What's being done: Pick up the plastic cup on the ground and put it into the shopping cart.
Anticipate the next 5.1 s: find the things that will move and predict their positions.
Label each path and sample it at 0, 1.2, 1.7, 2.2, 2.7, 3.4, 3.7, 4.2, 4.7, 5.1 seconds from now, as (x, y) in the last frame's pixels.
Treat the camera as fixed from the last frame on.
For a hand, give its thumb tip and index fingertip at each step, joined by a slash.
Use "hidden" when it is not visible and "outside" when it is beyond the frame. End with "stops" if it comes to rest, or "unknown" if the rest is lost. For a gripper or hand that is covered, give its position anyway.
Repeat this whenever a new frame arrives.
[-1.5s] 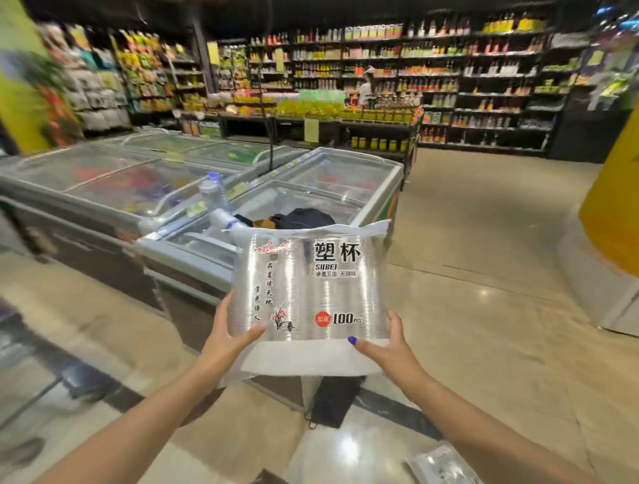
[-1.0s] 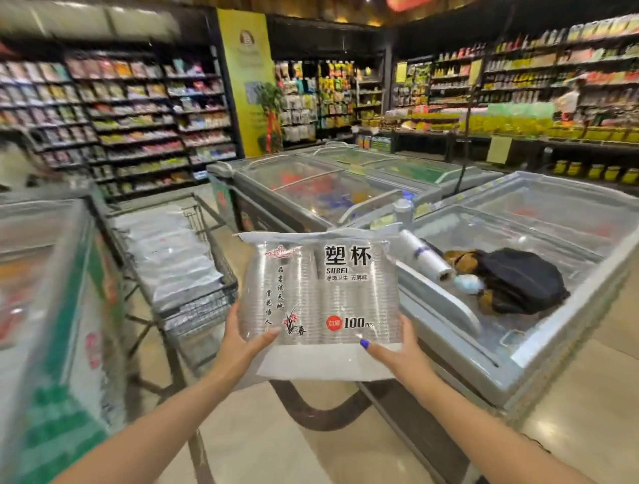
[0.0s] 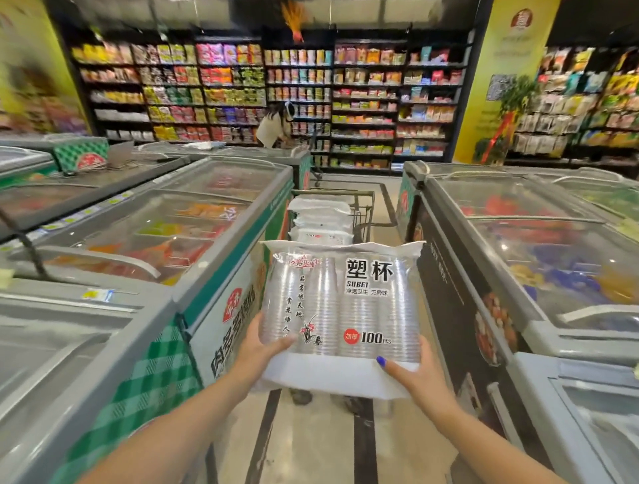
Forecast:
clear pack of plastic cups: (341, 316) (320, 233) (320, 246) stops
left hand: (307, 338)/(266, 303) (302, 218)/(289, 221) (306, 229)/(293, 239) (308, 230)/(297, 215) (330, 212)/(332, 197) (446, 321)/(486, 300) outside unknown
right hand: (377, 365)/(403, 330) (337, 232)/(351, 232) (335, 234)/(342, 238) (334, 233)/(353, 230) (345, 230)/(364, 224) (454, 367)/(519, 376) outside unknown

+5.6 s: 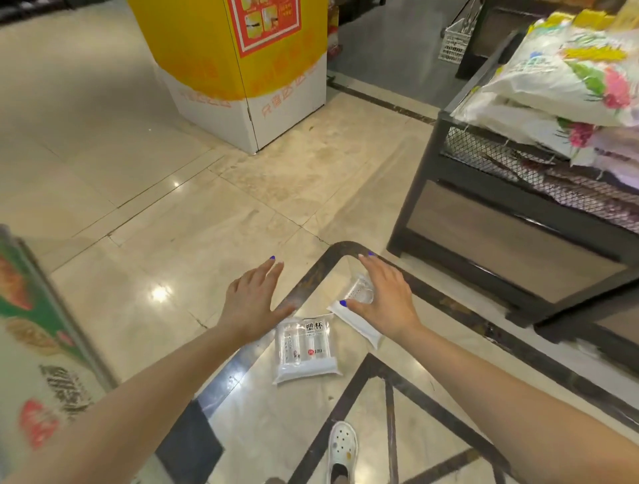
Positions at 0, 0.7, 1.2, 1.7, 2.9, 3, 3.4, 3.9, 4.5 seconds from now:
clear pack of plastic cups: (306, 349) (306, 349) (306, 344) (303, 344) (38, 283) outside hidden hidden hidden
left hand: (299, 301)/(279, 260) (294, 342)/(281, 318) (293, 364)/(278, 348) (289, 362)/(273, 362) (20, 430)/outside outside unknown
right hand: (343, 298)/(361, 253) (320, 346)/(330, 311) (321, 363)/(333, 338) (321, 361)/(333, 350) (137, 300)/(150, 231) (40, 357)/(54, 262) unknown

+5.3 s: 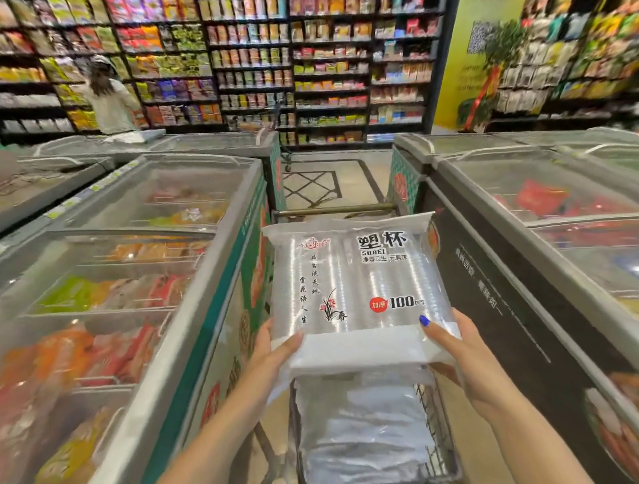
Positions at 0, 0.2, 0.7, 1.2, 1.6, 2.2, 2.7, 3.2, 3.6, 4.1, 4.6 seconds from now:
clear pack of plastic cups: (357, 296) (349, 300) (349, 310) (347, 294) (355, 294) (355, 294) hidden hidden hidden hidden hidden
left hand: (300, 329)/(276, 309) (313, 304)/(292, 301) (316, 304)/(298, 310) (314, 294)/(287, 291) (350, 286)/(338, 254) outside unknown
right hand: (423, 320)/(435, 300) (406, 309)/(418, 305) (395, 302)/(413, 294) (391, 291)/(413, 284) (399, 298)/(421, 268) outside unknown

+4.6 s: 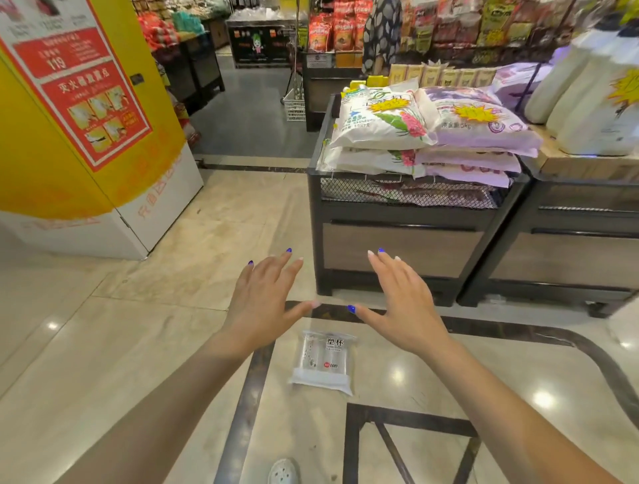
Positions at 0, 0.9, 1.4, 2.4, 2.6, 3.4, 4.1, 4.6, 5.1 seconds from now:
clear pack of plastic cups: (323, 360) (323, 360) (322, 358) (327, 316) (328, 286) (582, 318) hidden hidden hidden
left hand: (314, 299)/(298, 258) (299, 328)/(291, 317) (307, 365)/(303, 350) (303, 335)/(286, 306) (296, 305)/(283, 275) (497, 319)/(529, 255) unknown
right hand: (352, 302)/(372, 249) (333, 328)/(347, 307) (332, 371)/(344, 354) (339, 341)/(368, 324) (341, 311)/(368, 291) (626, 410)/outside unknown

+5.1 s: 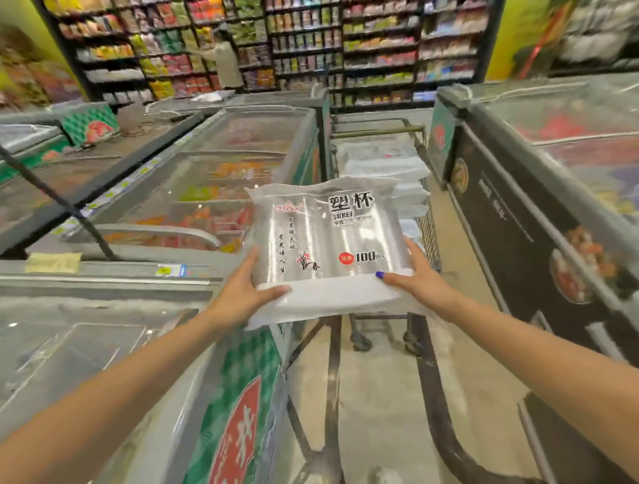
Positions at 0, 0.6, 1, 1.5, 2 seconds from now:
clear pack of plastic cups: (329, 251) (380, 157) (378, 128) (373, 131) (373, 135)
left hand: (289, 284)/(258, 241) (359, 165)/(335, 151) (355, 136)/(340, 125) (356, 130)/(343, 131) (356, 135)/(345, 133)
right hand: (377, 272)/(398, 235) (415, 167)/(426, 149) (401, 130)/(416, 123) (397, 132)/(404, 126) (394, 130)/(408, 130)

